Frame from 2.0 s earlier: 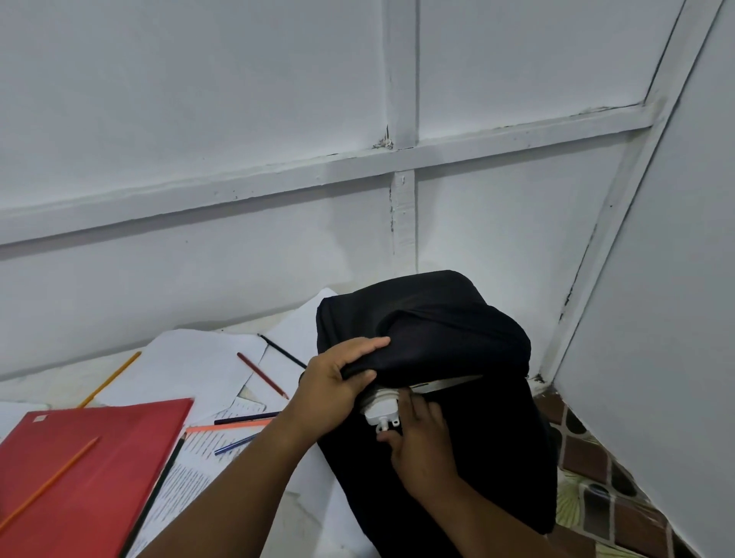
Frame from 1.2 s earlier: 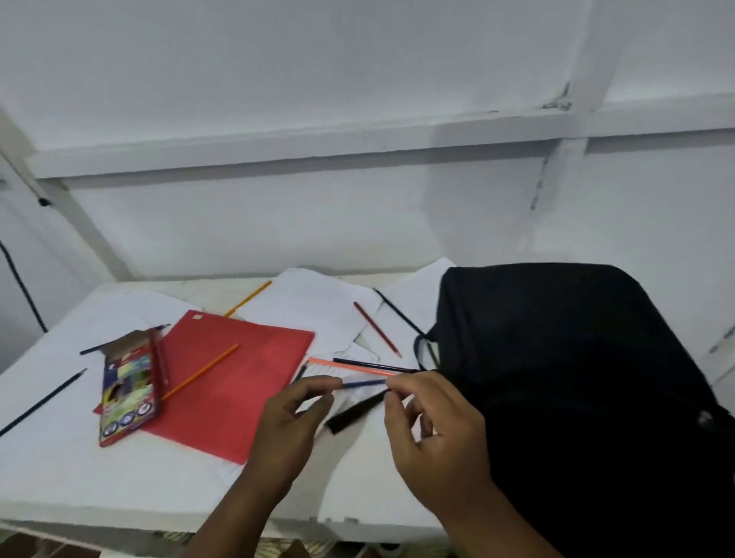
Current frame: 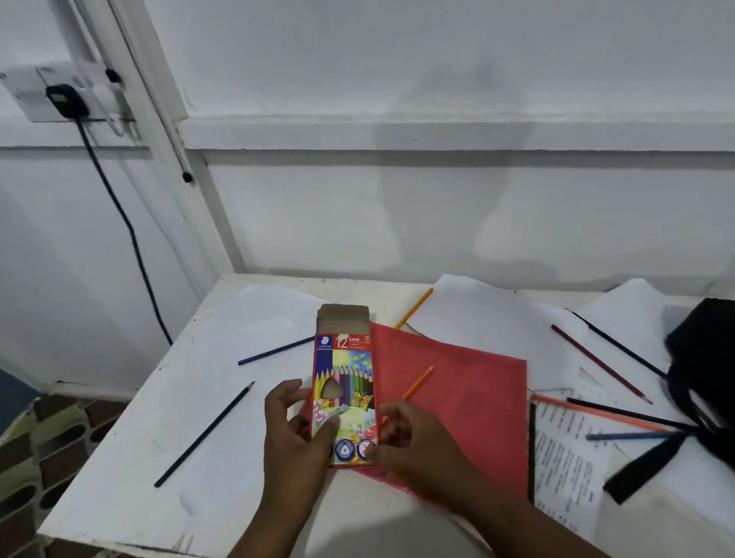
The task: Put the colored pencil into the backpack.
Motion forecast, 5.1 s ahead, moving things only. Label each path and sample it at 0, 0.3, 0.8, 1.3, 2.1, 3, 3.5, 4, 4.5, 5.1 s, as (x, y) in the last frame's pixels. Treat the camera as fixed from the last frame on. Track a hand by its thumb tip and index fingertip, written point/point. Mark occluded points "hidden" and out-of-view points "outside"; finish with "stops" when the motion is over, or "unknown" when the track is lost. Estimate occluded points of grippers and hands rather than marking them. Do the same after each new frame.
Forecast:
colored pencil box: (343, 389) (431, 399) (484, 428) (473, 441) (446, 448) stops
orange pencil: (410, 391) (410, 391) (410, 391) (410, 391) (385, 388) (399, 337) (411, 343) (411, 346) (417, 363) (417, 378)
dark green pencil: (532, 451) (532, 451) (532, 451) (538, 474) (485, 443) (480, 384) (452, 355) (461, 349) (460, 354) (451, 383)
left hand: (334, 421)/(305, 387) (420, 433)/(403, 390) (467, 455)/(462, 434) (465, 454)/(455, 442) (382, 383)/(391, 369) (411, 368)/(405, 330) (421, 372)/(408, 329) (417, 370)/(409, 332) (424, 385)/(422, 364) (429, 389)/(425, 368)
right hand: (366, 455)/(373, 420) (442, 409)/(442, 399) (523, 413)/(524, 420) (531, 419)/(540, 424) (473, 414)/(473, 403) (465, 378)/(476, 342) (444, 355)/(453, 324) (457, 348)/(459, 329) (452, 361)/(462, 320) (448, 369)/(443, 348)

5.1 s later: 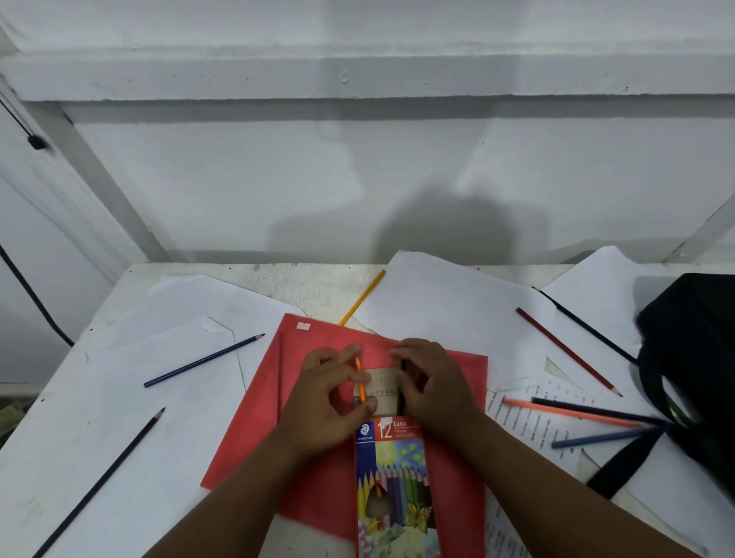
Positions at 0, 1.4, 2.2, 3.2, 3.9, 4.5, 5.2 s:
orange pencil: (361, 389) hidden (358, 408) (358, 408) (358, 408) hidden hidden
dark green pencil: (402, 389) hidden (408, 405) (408, 405) hidden hidden hidden
red pencil: (280, 377) (280, 377) (280, 367) (292, 368) (285, 322) (343, 351) (359, 365)
yellow pencil: (363, 297) (363, 297) (363, 297) (387, 244) (417, 354) (422, 359) (398, 377)
left hand: (374, 403)/(371, 376) (372, 404)/(367, 397) (289, 370)/(285, 353) (272, 369)/(274, 351) (279, 353)/(278, 375) (365, 368)/(365, 363) (365, 383)/(367, 373)
right hand: (398, 374)/(392, 350) (395, 403)/(400, 397) (378, 344)/(382, 349) (389, 258)/(383, 249) (409, 358)/(413, 328) (408, 365)/(429, 324) (388, 397)/(406, 343)

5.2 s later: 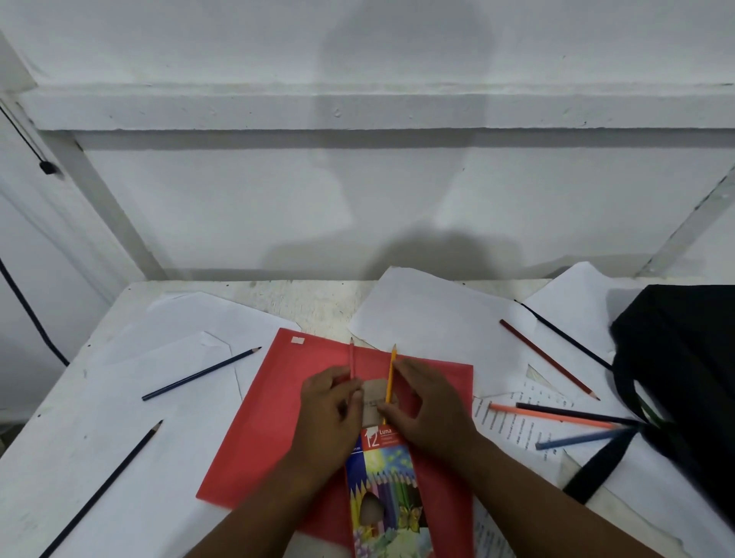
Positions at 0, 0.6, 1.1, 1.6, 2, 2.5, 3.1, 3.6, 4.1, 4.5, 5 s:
red pencil: (353, 374) (358, 388) (354, 401) (350, 415) hidden hidden hidden hidden hidden hidden hidden
yellow pencil: (389, 385) (388, 394) (388, 409) hidden hidden hidden hidden hidden hidden hidden hidden
dark brown pencil: (102, 489) (102, 489) (102, 489) (102, 489) (102, 489) (102, 489) (106, 480) (65, 477) (91, 412) (201, 397) (326, 368)
navy blue pencil: (201, 374) (201, 374) (201, 374) (201, 374) (201, 374) (201, 374) (201, 374) (204, 380) (228, 360) (363, 377) (443, 382)
left hand: (358, 392)/(360, 383) (366, 415)/(364, 391) (360, 415)/(349, 416) (360, 412)/(354, 392) (356, 415)/(349, 416) (358, 418)/(354, 413) (139, 453)/(118, 463) (91, 430)/(81, 456) (97, 394)/(104, 420) (211, 380)/(243, 368) (327, 360)/(316, 337)
right hand: (380, 405)/(396, 353) (388, 405)/(385, 391) (386, 412)/(387, 397) (387, 414)/(390, 401) (387, 414)/(393, 404) (386, 415)/(387, 402) (264, 393)/(260, 374) (242, 368)/(242, 362) (261, 341)/(262, 344) (384, 333)/(375, 317) (450, 350)/(463, 319)

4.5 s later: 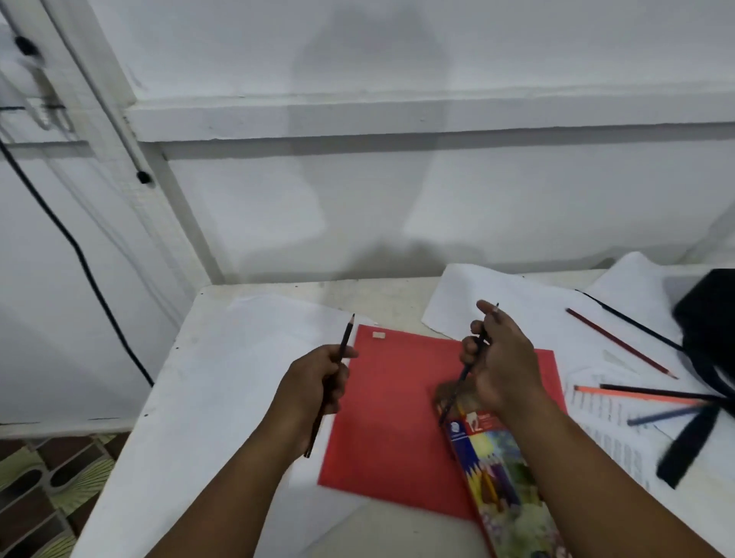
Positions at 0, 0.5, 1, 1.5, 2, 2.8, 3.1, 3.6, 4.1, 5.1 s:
dark brown pencil: (330, 385) (436, 355) (447, 372) (463, 377) (462, 385) (458, 388) (457, 393) hidden hidden hidden
navy blue pencil: (471, 362) (547, 364) (522, 356) (485, 371) (487, 368) (478, 384) (481, 391) hidden hidden hidden
left hand: (329, 370)/(357, 359) (428, 350)/(414, 329) (446, 371)/(438, 359) (473, 385)/(459, 370) (466, 399)/(461, 374) (458, 397)/(453, 372) (457, 391)/(451, 373) (466, 402)/(467, 399) (468, 384)/(467, 390) (670, 408)/(670, 411)
right hand: (484, 322)/(474, 306) (550, 334)/(558, 305) (517, 333)/(542, 297) (471, 361)/(487, 314) (472, 379)/(487, 327) (478, 389)/(471, 359) (480, 393)/(478, 374) (483, 397)/(479, 383) (504, 393)/(492, 374) outside/(727, 428)

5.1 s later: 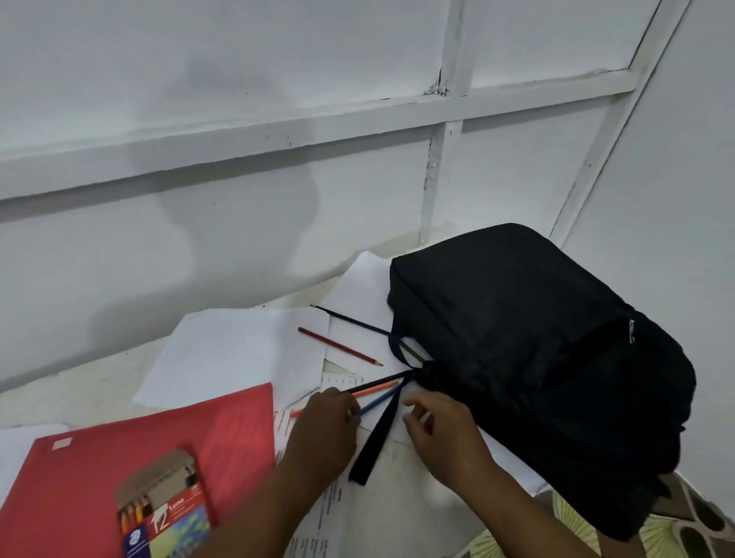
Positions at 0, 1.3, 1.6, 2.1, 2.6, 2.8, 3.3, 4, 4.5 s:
light blue pencil: (377, 400) (69, 452) (100, 449) (143, 462) (130, 471) (127, 476) (136, 482) hidden hidden
salmon pink pencil: (358, 395) (247, 389) (226, 405) (193, 407) (194, 441) (194, 443) (196, 461) hidden hidden
left hand: (358, 404)/(362, 405) (113, 471)/(100, 479) (139, 477)/(89, 440) (143, 480)/(147, 475) (153, 486)/(151, 465) (136, 481)/(146, 461) (154, 490)/(145, 459) (157, 493)/(155, 490) (140, 457)/(130, 490)
right hand: (405, 414)/(398, 404) (261, 409)/(245, 413) (209, 418)/(188, 405) (162, 407)/(164, 405) (157, 459)/(165, 412) (161, 469)/(164, 436) (177, 475)/(168, 444) (183, 478)/(184, 471) (214, 455)/(206, 453)

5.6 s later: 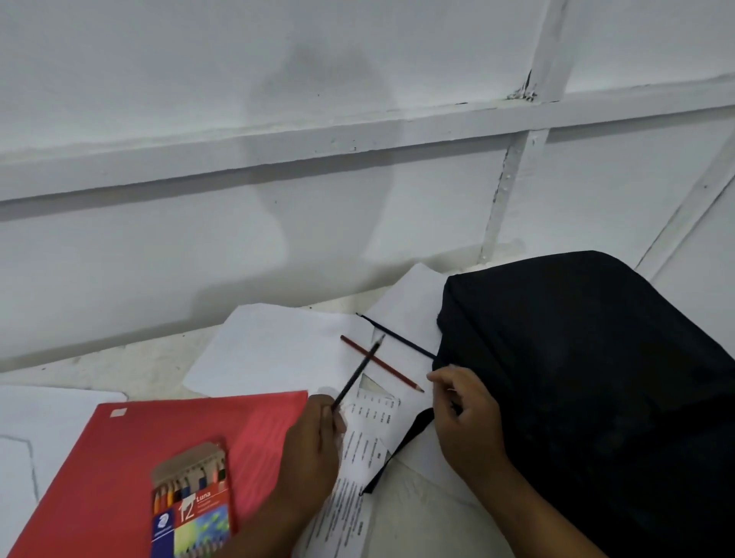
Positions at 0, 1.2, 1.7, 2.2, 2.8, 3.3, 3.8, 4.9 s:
dark purple pencil: (357, 374) (243, 370) (119, 443) (153, 432) (162, 425) (149, 426) (177, 429) (188, 456)
reddish brown pencil: (382, 364) (349, 387) (253, 415) (231, 404) (186, 419) (201, 405) (219, 429) (214, 461)
left hand: (328, 403)/(341, 426) (259, 399)/(257, 390) (158, 462)/(124, 447) (178, 460)/(151, 426) (172, 455)/(165, 429) (165, 450)/(151, 430) (187, 466)/(188, 440) (184, 476)/(183, 432)
right hand: (439, 389)/(426, 381) (400, 346)/(388, 345) (246, 400)/(249, 376) (218, 393)/(227, 359) (181, 428)/(199, 445) (197, 412)/(202, 435) (208, 463)/(211, 434) (208, 468)/(207, 433)

